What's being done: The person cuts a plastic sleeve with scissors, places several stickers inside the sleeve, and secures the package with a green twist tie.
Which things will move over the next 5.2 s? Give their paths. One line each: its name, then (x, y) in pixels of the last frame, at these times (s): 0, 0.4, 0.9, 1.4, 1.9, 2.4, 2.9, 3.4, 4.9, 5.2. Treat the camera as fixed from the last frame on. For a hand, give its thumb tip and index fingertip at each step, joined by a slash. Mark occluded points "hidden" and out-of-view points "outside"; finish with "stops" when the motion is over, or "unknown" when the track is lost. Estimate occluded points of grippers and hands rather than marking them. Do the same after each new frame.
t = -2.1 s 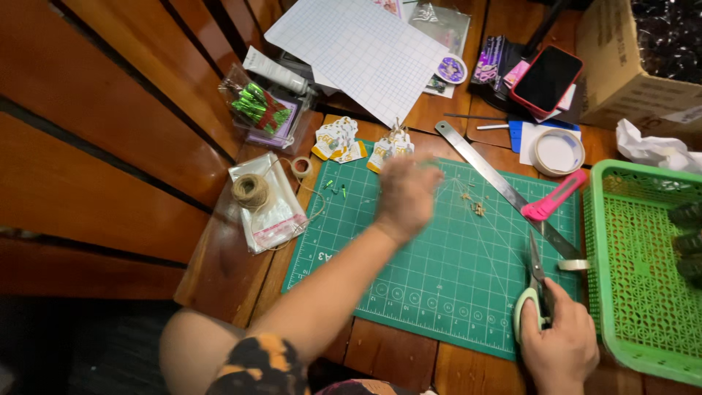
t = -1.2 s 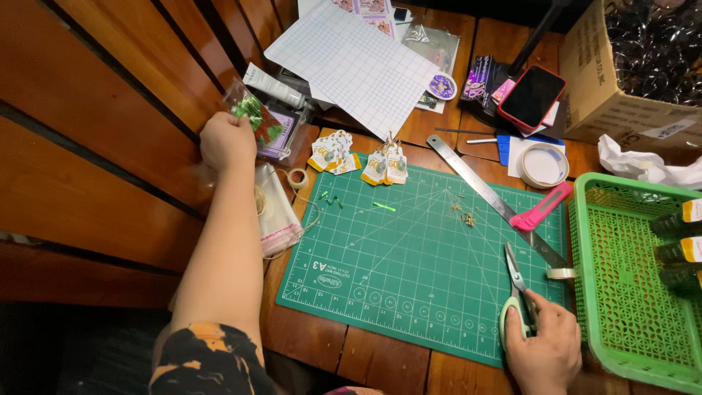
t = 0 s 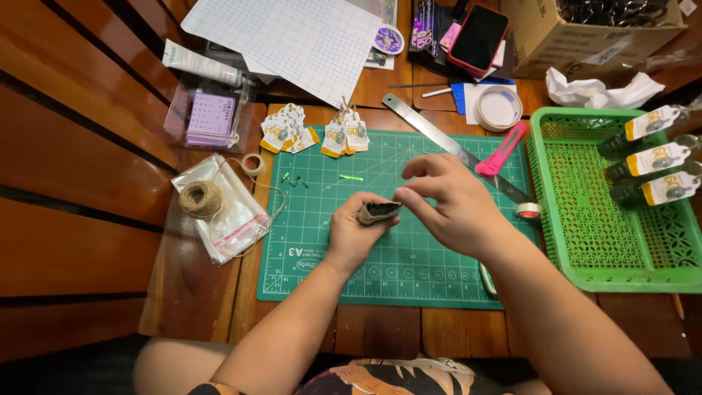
right hand: (402, 188)/(402, 200) (397, 214)/(397, 214) (392, 215)/(395, 212) (396, 220)/(400, 217) (394, 211)/(395, 214) (393, 201)/(397, 200) (406, 195)/(392, 195) (392, 204)/(385, 195) (395, 185)/(390, 180) (411, 170)/(407, 165)

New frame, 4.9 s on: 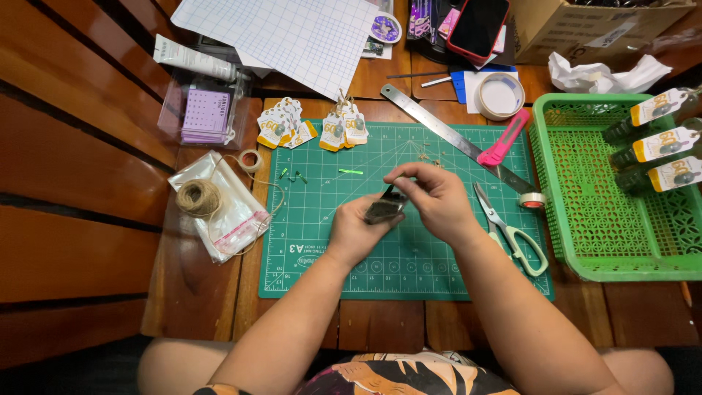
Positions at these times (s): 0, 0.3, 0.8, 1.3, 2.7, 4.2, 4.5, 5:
clear bag of green and red twist ties: (384, 208) (385, 209) (383, 209) (208, 95) (170, 103) stops
small bunch of green twist ties: (391, 190) (396, 183) (440, 167) (466, 217) (417, 209) (409, 207) stops
left hand: (402, 217)/(395, 199) (404, 220)/(397, 198) (403, 217)/(395, 196) (239, 89)/(226, 89) (417, 217)/(420, 210) (406, 213)/(414, 206) (406, 214)/(416, 210) (407, 212)/(412, 217)
right hand: (395, 179)/(389, 174) (411, 163)/(406, 158) (481, 150)/(479, 144) (502, 203)/(496, 201) (425, 204)/(418, 202) (415, 203)/(409, 199) (412, 204)/(409, 200) (410, 210)/(413, 207)

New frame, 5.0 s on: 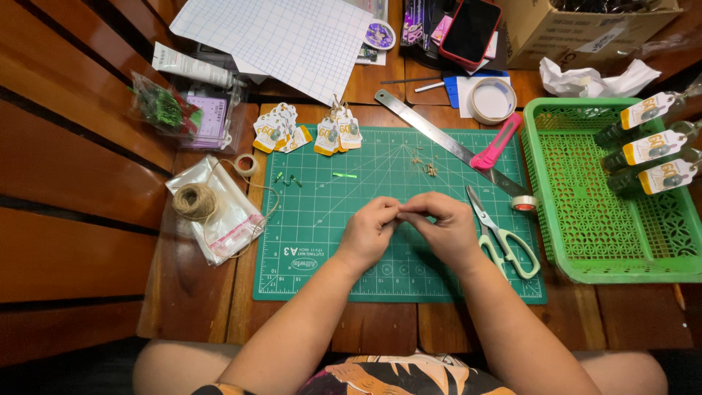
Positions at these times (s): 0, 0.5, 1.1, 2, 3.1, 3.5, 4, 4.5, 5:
scissors with pale green handles: (498, 233) (498, 233) (498, 233) (498, 233) (490, 235) (486, 246) (387, 235) (366, 223) (365, 217)
small bunch of green twist ties: (399, 212) (391, 214) (391, 216) (399, 199) (346, 161) (354, 154) (345, 169) (347, 178) (350, 176)
left hand: (398, 215)/(403, 219) (391, 215)/(398, 220) (394, 216)/(397, 217) (378, 190)/(392, 197) (341, 167)/(344, 168) (346, 163)/(348, 165) (337, 176)/(336, 178) (342, 180)/(337, 183) (341, 181)/(337, 184)
right hand: (400, 213)/(402, 210) (395, 216)/(397, 210) (395, 217)/(394, 211) (405, 193)/(408, 194) (508, 267)/(507, 250) (486, 276)/(493, 243) (375, 240)/(371, 242) (349, 220)/(354, 228) (344, 215)/(350, 224)

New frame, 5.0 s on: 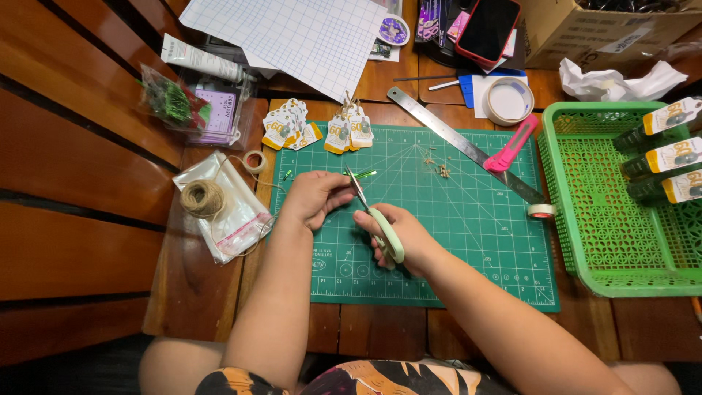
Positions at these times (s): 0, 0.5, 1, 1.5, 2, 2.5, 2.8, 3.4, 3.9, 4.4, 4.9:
scissors with pale green handles: (375, 218) (373, 217) (374, 218) (374, 218) (382, 220) (474, 261) (490, 272) stops
small bunch of green twist ties: (359, 174) (359, 175) (359, 176) (358, 177) (342, 174) stops
bundle of tags with twine loops: (349, 131) (349, 131) (349, 131) (349, 131) (349, 131) (349, 131) (349, 131) (358, 120) (361, 108) (344, 131) (338, 139)
left hand: (350, 178)/(346, 182) (351, 178)/(347, 182) (350, 178)/(347, 180) (351, 178)/(348, 179) (349, 183)/(349, 187) (335, 167)/(337, 165) (326, 134)/(328, 136) (377, 118)/(347, 105) (379, 79)/(354, 68) (367, 109)/(337, 104) (343, 128)/(327, 126)
right hand: (353, 215)/(359, 224) (351, 212)/(360, 227) (351, 211)/(361, 229) (355, 207)/(361, 225) (365, 210)/(366, 229) (459, 272)/(476, 251) (494, 291)/(501, 260) stops

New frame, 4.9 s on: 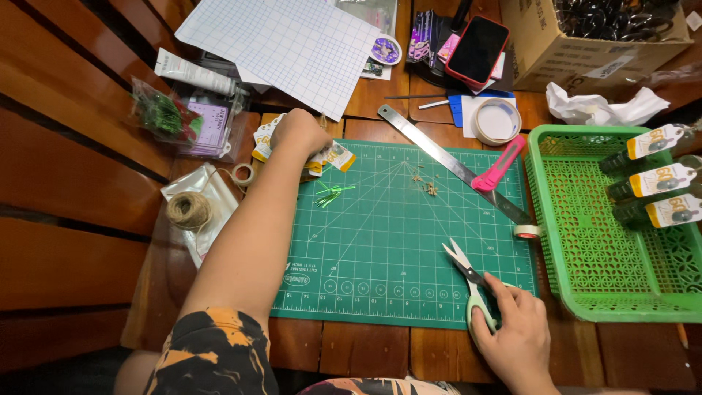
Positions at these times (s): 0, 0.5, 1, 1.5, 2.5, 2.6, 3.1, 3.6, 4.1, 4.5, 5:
scissors with pale green handles: (474, 289) (475, 288) (470, 281) (465, 277) hidden hidden hidden hidden hidden hidden hidden
bundle of tags with twine loops: (326, 155) (326, 138) (385, 137) (377, 135) stops
stack of white and yellow tags: (267, 137) (267, 137) (267, 137) (282, 136) (270, 127) (269, 128) (266, 125) (267, 128) (268, 128) (259, 135) (259, 135)
left hand: (331, 143)/(315, 141) (352, 118)/(338, 121) (389, 107)/(376, 111) (309, 162)/(282, 121) (281, 144)/(283, 128) (292, 157)/(282, 127) (267, 142)/(271, 123) (266, 146)/(262, 109) (283, 161)/(280, 131) (288, 152)/(300, 146) (311, 159)/(306, 169)
right hand: (477, 311)/(487, 276) (476, 311)/(487, 275) (476, 302)/(492, 269) (468, 294)/(474, 267) (296, 129)/(293, 118) (290, 125)/(288, 118) (294, 120)/(287, 108) (316, 169)/(304, 167) (312, 152)/(304, 156) (348, 144)/(340, 138) (333, 176)/(328, 176)

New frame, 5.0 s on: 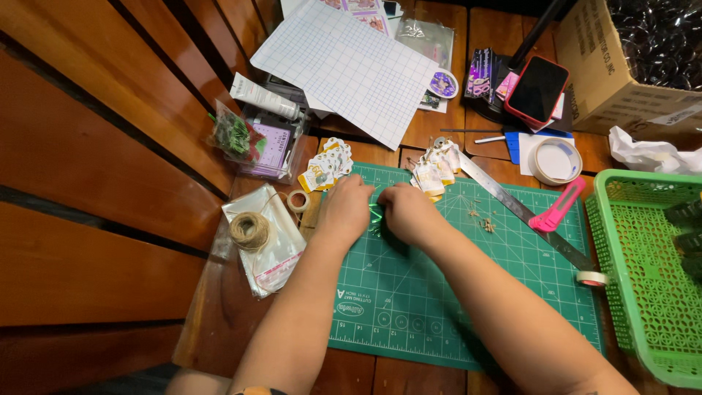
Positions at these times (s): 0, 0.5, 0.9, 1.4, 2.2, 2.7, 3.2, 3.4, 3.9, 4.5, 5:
stack of white and yellow tags: (326, 165) (335, 158) (335, 152) (329, 137) (337, 167) stops
spool of jute twine: (249, 230) (249, 230) (249, 230) (249, 230) (249, 230) (257, 236) (239, 227) (246, 224) (216, 266) (227, 275) (212, 274)
left hand: (374, 188)/(366, 197) (345, 177)/(335, 156) (346, 167)/(330, 165) (322, 142)/(323, 145) (337, 191)/(328, 171) (299, 232)/(254, 200) (274, 205)/(270, 206) (272, 211)/(266, 211) (225, 271)/(221, 269) (251, 272)/(235, 265) (302, 265)/(293, 250)
right hand: (389, 205)/(383, 204) (455, 295)/(444, 276) (517, 362)/(506, 341) (528, 372)/(517, 347) (523, 377)/(515, 366) (516, 379)/(512, 370) (527, 364)/(537, 350) (525, 360)/(531, 345) (528, 357)/(540, 343) (542, 350)/(559, 338) (543, 353)/(559, 340)

